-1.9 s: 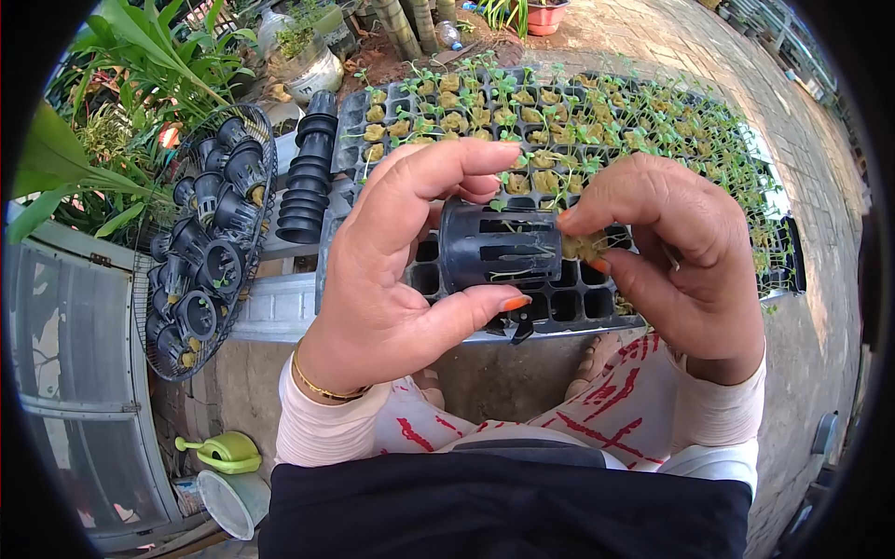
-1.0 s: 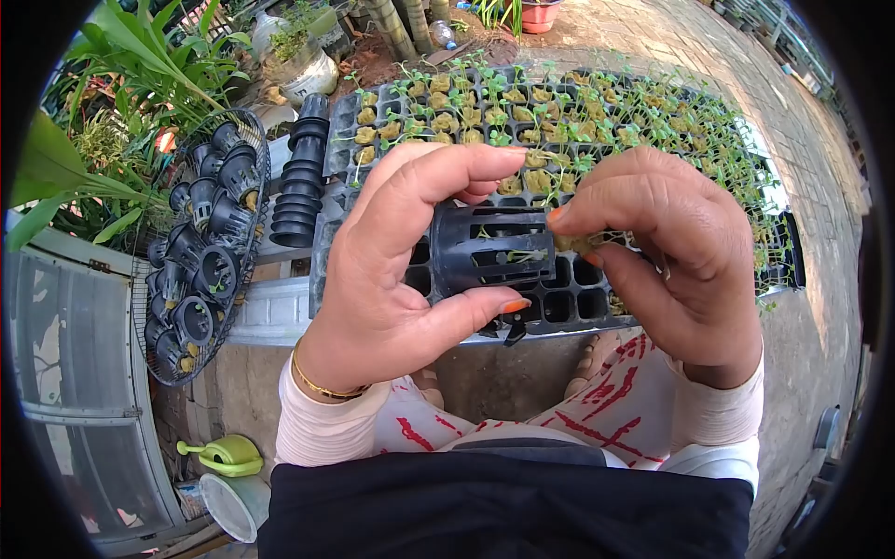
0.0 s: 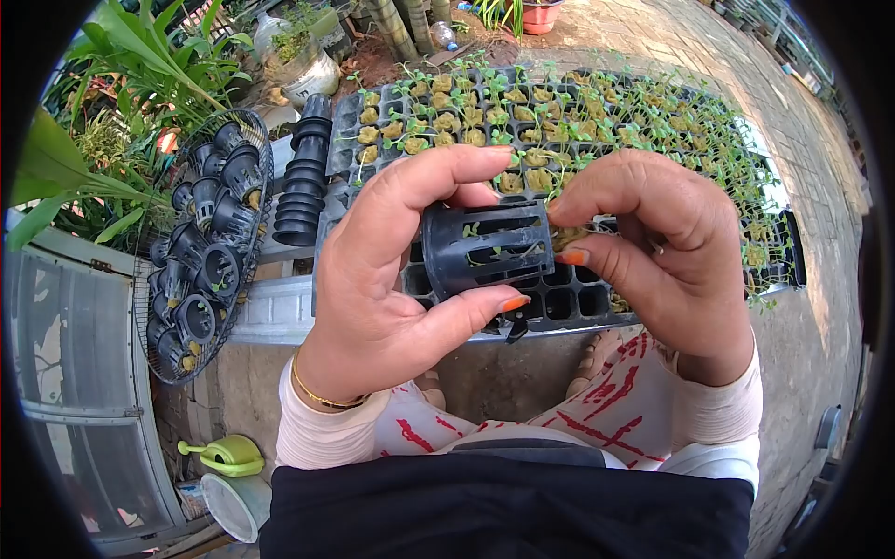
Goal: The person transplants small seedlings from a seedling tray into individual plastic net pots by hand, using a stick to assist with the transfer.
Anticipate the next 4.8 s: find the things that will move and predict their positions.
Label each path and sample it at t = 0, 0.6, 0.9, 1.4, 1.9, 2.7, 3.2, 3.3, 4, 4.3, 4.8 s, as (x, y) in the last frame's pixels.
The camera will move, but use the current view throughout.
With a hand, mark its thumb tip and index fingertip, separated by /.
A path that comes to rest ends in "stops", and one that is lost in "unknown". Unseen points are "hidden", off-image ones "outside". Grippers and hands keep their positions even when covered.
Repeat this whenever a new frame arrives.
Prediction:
seedling in rockwool plug: (559, 240) (557, 247) (557, 249) (549, 231) (543, 239) (540, 239) (540, 231) (541, 231) (533, 242) (530, 241) (537, 247)
thin wooden stick: hidden hidden hidden hidden hidden (646, 214) (654, 196) (654, 194) hidden hidden hidden
left hand: (507, 309)/(481, 154) (502, 306)/(469, 153) (501, 301)/(480, 163) (499, 297)/(464, 155) (495, 295)/(474, 160) (504, 293)/(494, 160) (509, 289)/(490, 153) (509, 287)/(491, 153) (507, 296)/(452, 130) (496, 283)/(446, 128) (529, 336)/(411, 96)
right hand: (571, 257)/(574, 221) (560, 268)/(565, 228) (587, 279)/(572, 233) (572, 250)/(565, 215) (586, 262)/(573, 238) (573, 250)/(551, 130) (574, 230)/(558, 131) (574, 229)/(557, 134) (579, 248)/(568, 230) (569, 259)/(560, 227) (548, 298)/(527, 203)

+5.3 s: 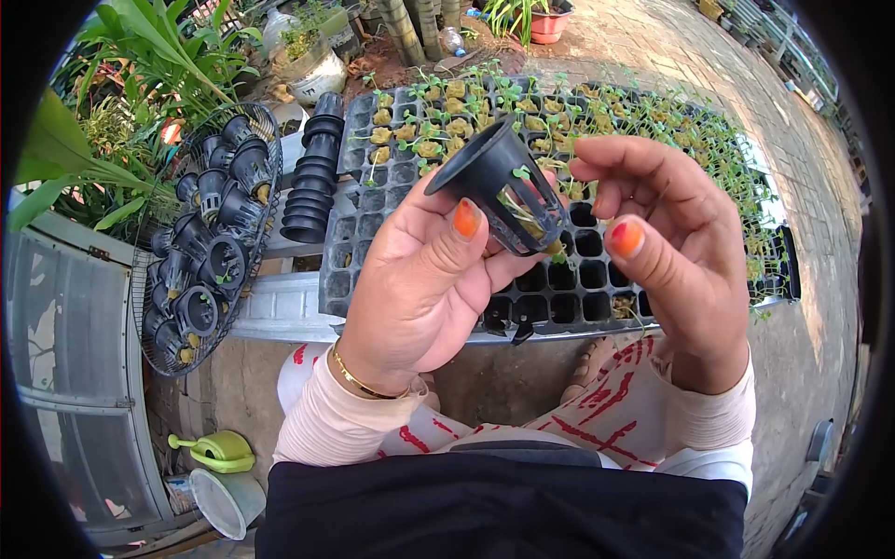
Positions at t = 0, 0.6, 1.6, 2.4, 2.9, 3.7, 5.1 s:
black plastic net pot: (501, 189) (501, 210) (496, 204) (497, 204) (498, 204) (493, 225) (507, 234)
seedling in rockwool plug: (530, 224) (515, 250) (511, 247) (512, 246) (512, 246) (490, 215) (483, 217)
thin wooden stick: hidden (609, 230) (573, 238) (547, 223) (554, 214) (642, 215) (530, 235)
right hand: (613, 228)/(586, 149) (746, 244)/(669, 228) (654, 304)/(610, 259) (618, 302)/(583, 244) (647, 258)/(602, 220) (774, 360)/(726, 261) (573, 338)/(569, 280)

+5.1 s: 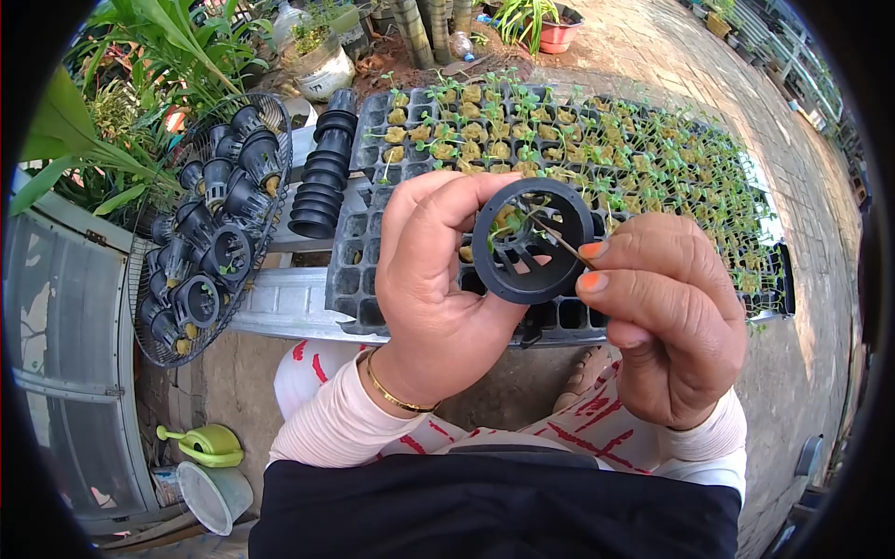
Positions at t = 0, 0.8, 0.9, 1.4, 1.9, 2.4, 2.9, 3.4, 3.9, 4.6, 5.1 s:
black plastic net pot: (531, 240) (531, 240) (532, 240) (531, 238) (530, 240) (525, 235) (518, 225) (483, 186) (463, 207) (281, 229) (116, 256)
seedling in rockwool plug: (509, 222) (507, 223) (508, 223) (507, 221) (506, 223) (505, 218) (504, 214) (504, 216) (471, 258) (303, 282) hidden
thin wooden stick: (562, 242) (590, 240) (590, 239) (578, 248) (569, 239) (563, 236) (616, 217) (671, 209) hidden hidden hidden
left hand: (542, 256)/(503, 180) (540, 251)/(498, 180) (541, 251)/(499, 179) (541, 250)/(496, 180) (539, 249)/(494, 180) (535, 249)/(492, 176) (535, 255)/(487, 170) (508, 235)/(468, 141) (428, 214)/(473, 160) (236, 243)/(303, 163) (113, 251)/(122, 216)
right hand: (601, 340)/(594, 286) (612, 361)/(618, 285) (612, 356)/(617, 281) (627, 363)/(620, 295) (616, 342)/(607, 280) (630, 317)/(606, 265) (694, 345)/(663, 270) (790, 286)/(727, 226) (567, 233)/(542, 159) (221, 255)/(271, 172) (85, 238)/(113, 249)

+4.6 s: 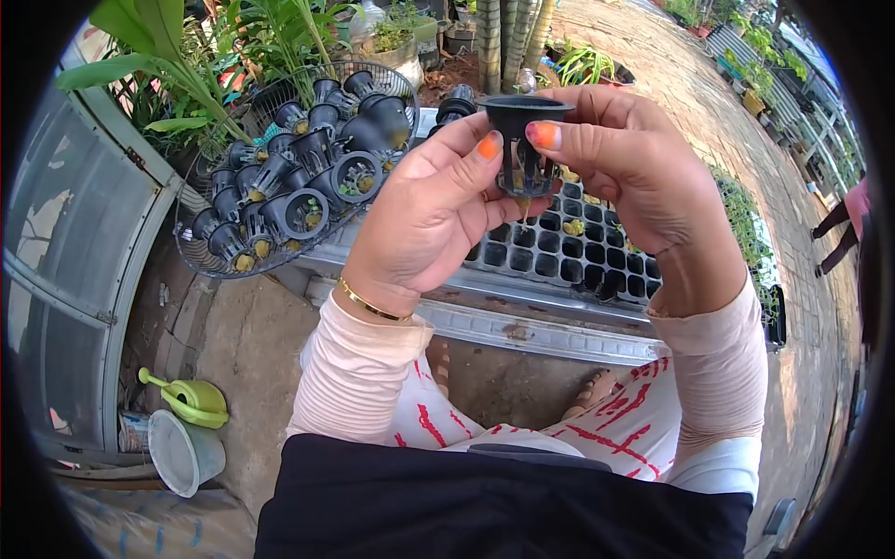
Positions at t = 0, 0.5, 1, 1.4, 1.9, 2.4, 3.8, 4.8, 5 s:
black plastic net pot: (524, 144) (258, 123) (220, 159) (238, 152) hidden hidden hidden hidden hidden
thin wooden stick: hidden hidden hidden (498, 1) (677, 160) (738, 274) (710, 219) (687, 234) (682, 237)
left hand: (490, 137)/(522, 116) (259, 116)/(269, 95) (226, 164)/(226, 161) (229, 151)/(203, 134) (576, 280)/(587, 227) (644, 216)/(615, 162) (609, 232)/(609, 226) (611, 224)/(621, 204) (608, 242)/(618, 214)
right hand: (532, 129)/(520, 109) (244, 82)/(264, 112) (273, 91)/(306, 79) (443, 22)/(459, 55) (839, 204)/(796, 182) (779, 239)/(754, 228) (712, 230)/(719, 213) (695, 246)/(697, 231) (692, 244)/(695, 234)

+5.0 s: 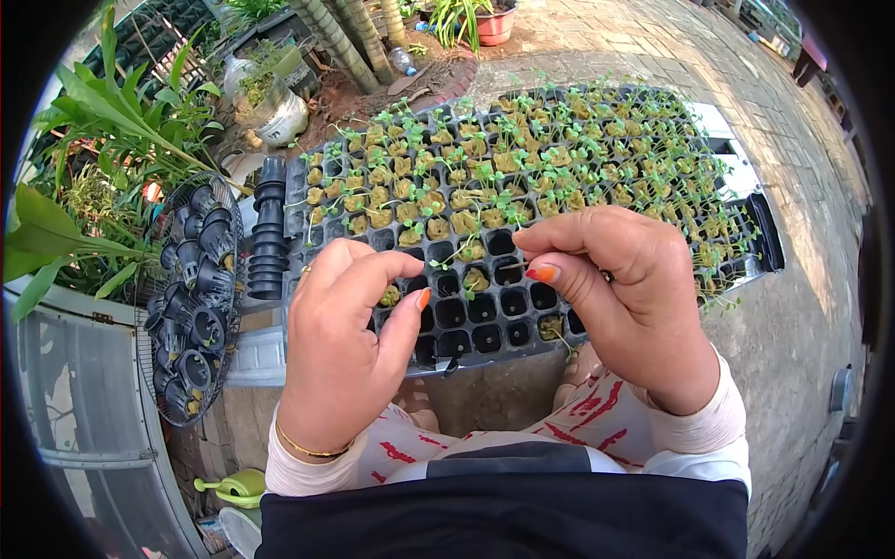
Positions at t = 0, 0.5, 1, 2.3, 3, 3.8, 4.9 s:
thin wooden stick: (512, 266) (480, 277) (481, 273) (495, 259) hidden hidden hidden
seedling in rockwool plug: (475, 279) (475, 279) (475, 279) (478, 279) (439, 290) (441, 293) (411, 289)
left hand: (412, 307)/(407, 268) (449, 317)/(446, 283) (453, 322)/(446, 283) (449, 286)/(463, 274) (414, 293)/(426, 275) (434, 329)/(444, 269) (409, 313)/(409, 253)
right hand: (537, 266)/(537, 247) (504, 271)/(505, 268) (497, 256)/(498, 255) (511, 239)/(514, 243) (485, 319)/(453, 267) (461, 306)/(458, 280) (466, 323)/(460, 284)

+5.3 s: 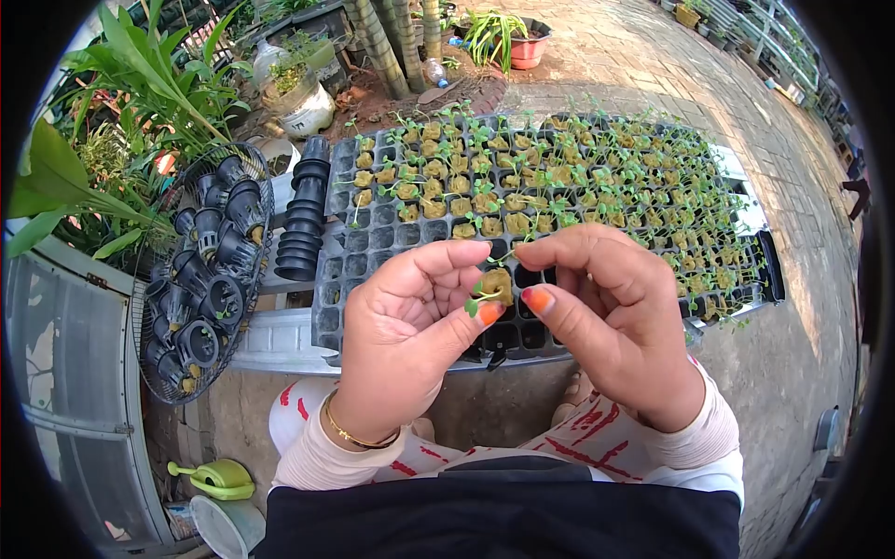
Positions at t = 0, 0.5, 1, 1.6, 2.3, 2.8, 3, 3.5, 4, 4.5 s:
thin wooden stick: hidden (528, 299) (511, 293) (517, 300) (510, 300) (504, 309) (504, 308) (506, 309) (507, 312) (637, 262)
seedling in rockwool plug: (495, 286) (488, 281) (490, 279) (493, 283) (490, 283) (487, 283) (484, 281) (486, 282) (483, 282) (501, 335)
left hand: (494, 309)/(481, 239) (475, 299)/(485, 253) (479, 291)/(492, 251) (479, 292)/(495, 255) (479, 293)/(492, 256) (472, 294)/(489, 259) (470, 289)/(486, 253) (469, 292)/(486, 258) (471, 287)/(482, 254) (493, 337)/(515, 283)
right hand: (541, 300)/(535, 266) (574, 354)/(567, 316) (549, 326)/(538, 310) (545, 331)/(534, 307) (539, 337)/(525, 312) (524, 368)/(516, 330) (527, 372)/(517, 336) (524, 366)/(517, 332) (529, 364)/(521, 338) (589, 300)/(566, 296)

